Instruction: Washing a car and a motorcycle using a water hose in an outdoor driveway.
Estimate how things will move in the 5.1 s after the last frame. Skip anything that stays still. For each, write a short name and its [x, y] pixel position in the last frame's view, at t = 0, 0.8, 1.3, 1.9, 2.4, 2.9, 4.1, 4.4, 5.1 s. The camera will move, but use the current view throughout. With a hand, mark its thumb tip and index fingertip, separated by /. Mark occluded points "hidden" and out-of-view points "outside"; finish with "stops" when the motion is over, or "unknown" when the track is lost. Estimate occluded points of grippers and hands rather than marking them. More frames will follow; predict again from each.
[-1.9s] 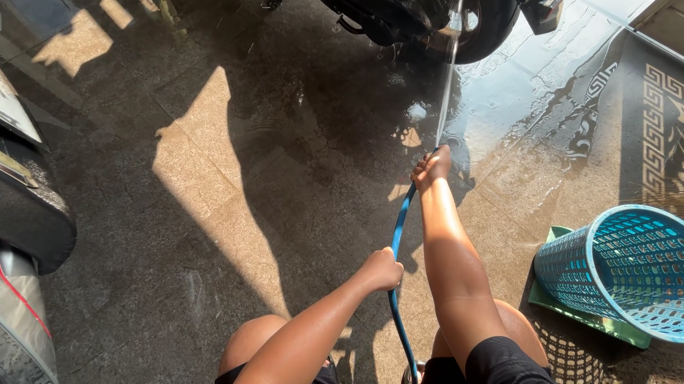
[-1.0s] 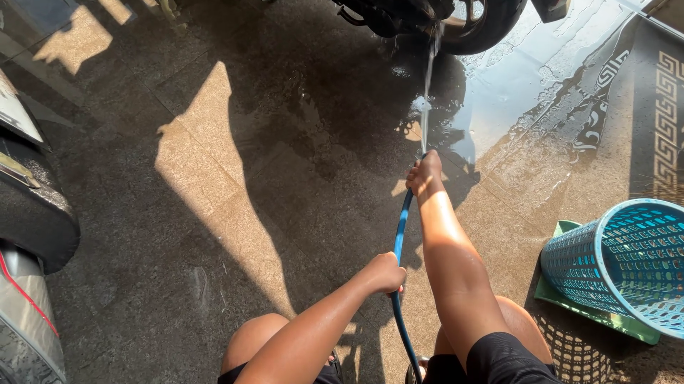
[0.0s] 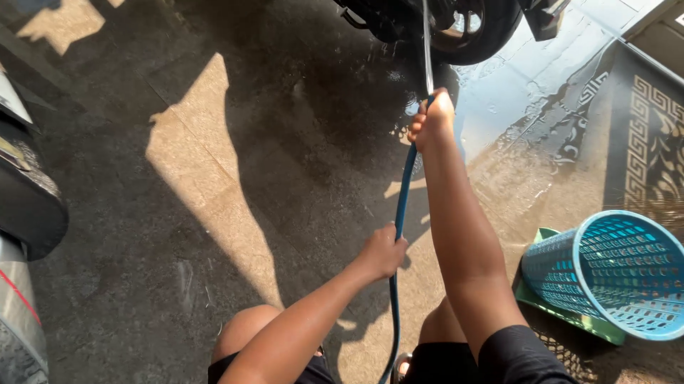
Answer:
blue water hose: [401, 213] [436, 165] [488, 158] [418, 199] [509, 273] [634, 356] outside outside outside
left hand: [404, 242]/[398, 247] [443, 173]/[434, 198] [532, 215]/[516, 257] [439, 255]/[435, 290] [544, 354]/[524, 381] outside outside outside outside
right hand: [435, 92]/[431, 111] [460, 27]/[457, 44] [469, 6]/[470, 22] [431, 53]/[427, 72] [517, 124]/[514, 138] [609, 145]/[599, 174] outside outside outside

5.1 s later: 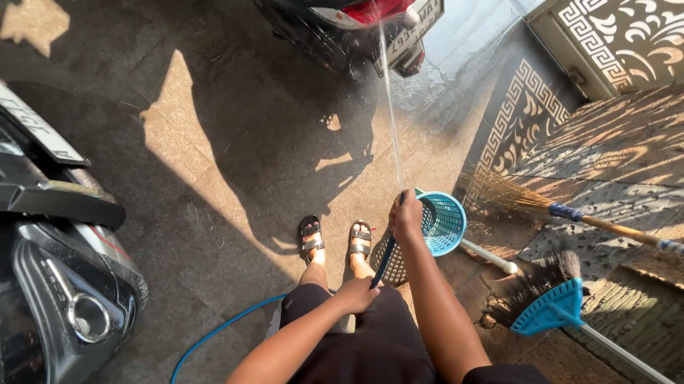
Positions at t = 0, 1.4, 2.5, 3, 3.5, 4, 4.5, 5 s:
blue water hose: [385, 259] [343, 248] [314, 234] [315, 233] [314, 233] [317, 232] stops
left hand: [378, 289]/[370, 285] [356, 270]/[351, 270] [336, 259]/[335, 258] [335, 263]/[334, 265] [333, 264]/[333, 267] [333, 259]/[331, 261] stops
right hand: [407, 189]/[402, 207] [324, 165]/[327, 194] [276, 136]/[280, 168] [282, 136]/[287, 164] [289, 136]/[292, 163] [298, 134]/[299, 161] [306, 134]/[306, 159] [304, 132]/[303, 160]

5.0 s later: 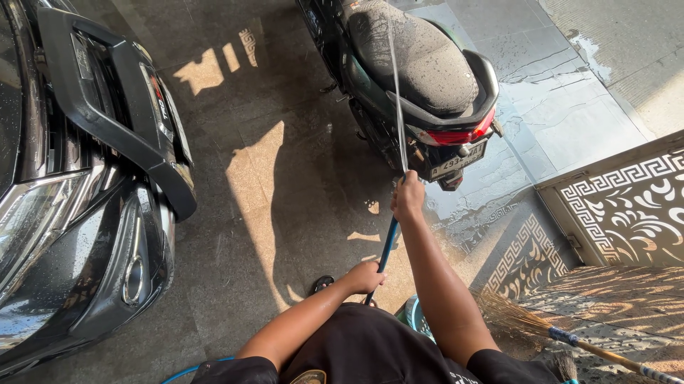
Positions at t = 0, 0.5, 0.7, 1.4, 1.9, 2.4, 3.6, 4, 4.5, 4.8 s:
blue water hose: [388, 245] [388, 242] [389, 240] [385, 238] [380, 237] [379, 234] [381, 233] [382, 234] [380, 234] [395, 244]
left hand: [385, 275]/[381, 278] [385, 270]/[382, 274] [386, 268]/[382, 273] [384, 268]/[381, 271] [381, 264]/[377, 268] [379, 263]/[375, 269] [382, 263]/[378, 268] [383, 264]/[378, 269] [381, 263]/[378, 269] [392, 276]/[386, 279]
right hand: [410, 173]/[405, 188] [412, 169]/[407, 186] [418, 168]/[411, 183] [401, 164]/[397, 181] [397, 162]/[393, 179] [398, 161]/[392, 177] [392, 157]/[389, 175] [394, 157]/[390, 175] [392, 158]/[387, 176] [403, 171]/[400, 188]

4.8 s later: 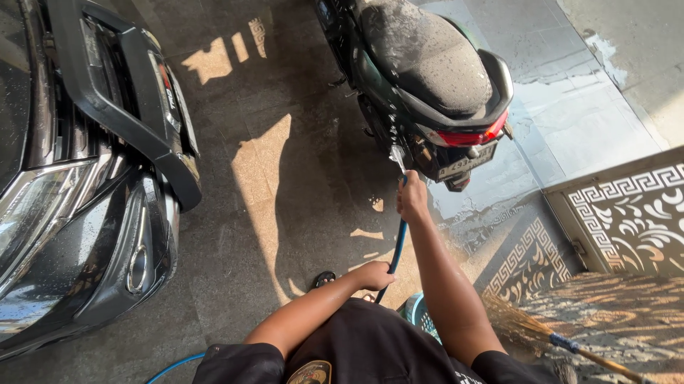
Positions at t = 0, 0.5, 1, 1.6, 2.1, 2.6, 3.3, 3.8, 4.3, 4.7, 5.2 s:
blue water hose: [399, 245] [480, 335] [489, 344] [483, 293] [542, 175] [662, 117] [509, 203] [539, 206] [555, 212] [561, 209] [548, 219]
left hand: [395, 277]/[388, 279] [425, 258]/[421, 255] [463, 247]/[460, 245] [490, 197]/[486, 198] [490, 190]/[493, 190] [586, 173]/[578, 152] [542, 136]/[539, 133] [551, 152]/[545, 151] [574, 156]/[567, 156] [573, 154]/[566, 153] [566, 161]/[558, 161]
right hand: [411, 171]/[406, 190] [515, 269]/[506, 280] [518, 282]/[501, 295] [500, 247]/[496, 253] [603, 127]/[595, 139] outside [619, 124]/[622, 140] [598, 137]/[606, 150] [599, 148]/[609, 158] [605, 148]/[614, 159] [597, 151]/[600, 163]

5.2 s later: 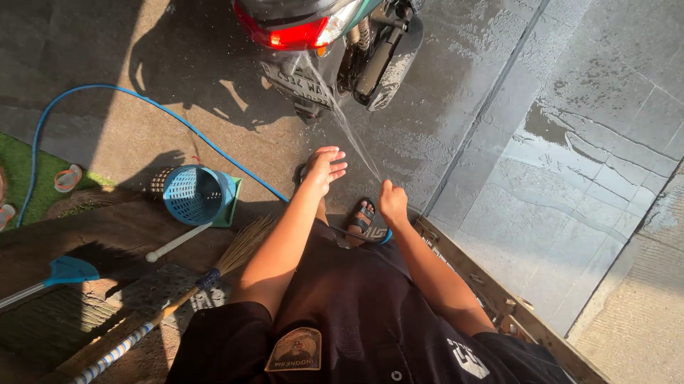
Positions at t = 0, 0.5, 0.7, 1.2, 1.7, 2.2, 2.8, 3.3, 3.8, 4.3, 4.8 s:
blue water hose: [246, 174] [246, 175] [247, 177] [249, 178] [239, 172] [236, 172] [237, 174] [244, 176] [253, 182] [257, 185] [257, 187]
left hand: [334, 153]/[337, 150] [332, 155]/[335, 152] [332, 156]/[334, 153] [333, 160]/[336, 157] [320, 157]/[323, 154] [320, 150]/[324, 147] [323, 149]/[327, 146] [335, 152]/[339, 149] [345, 161]/[348, 157] [351, 164]/[353, 160] [352, 164]/[354, 161]
right hand: [388, 183]/[384, 198] [400, 193]/[402, 198] [404, 197]/[407, 201] [385, 182]/[375, 196] [385, 170]/[377, 184] [395, 170]/[382, 183] [393, 171]/[383, 185] [403, 175]/[394, 190] [419, 184]/[407, 196] [418, 192]/[410, 204] [424, 197]/[416, 208]

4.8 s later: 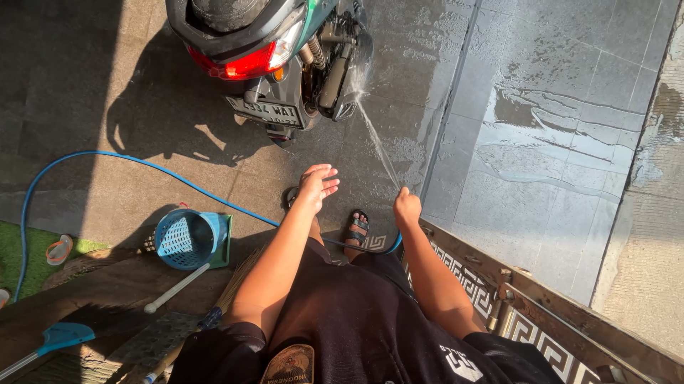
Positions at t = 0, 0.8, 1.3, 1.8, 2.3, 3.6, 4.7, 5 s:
blue water hose: [244, 211] [242, 208] [243, 210] [255, 215] [259, 191] [453, 94] [465, 95] [467, 102]
left hand: [328, 169]/[330, 166] [328, 164]/[331, 161] [327, 166]/[329, 162] [337, 161]/[340, 157] [338, 145]/[340, 140] [375, 29]/[377, 28] [384, 20]/[384, 21] [386, 21]/[386, 21]
right hand: [406, 188]/[401, 201] [397, 183]/[392, 195] [417, 171]/[409, 185] [429, 166]/[420, 182] [418, 154]/[415, 172] outside/[497, 18] [514, 2]/[500, 29] [516, 9]/[504, 35]

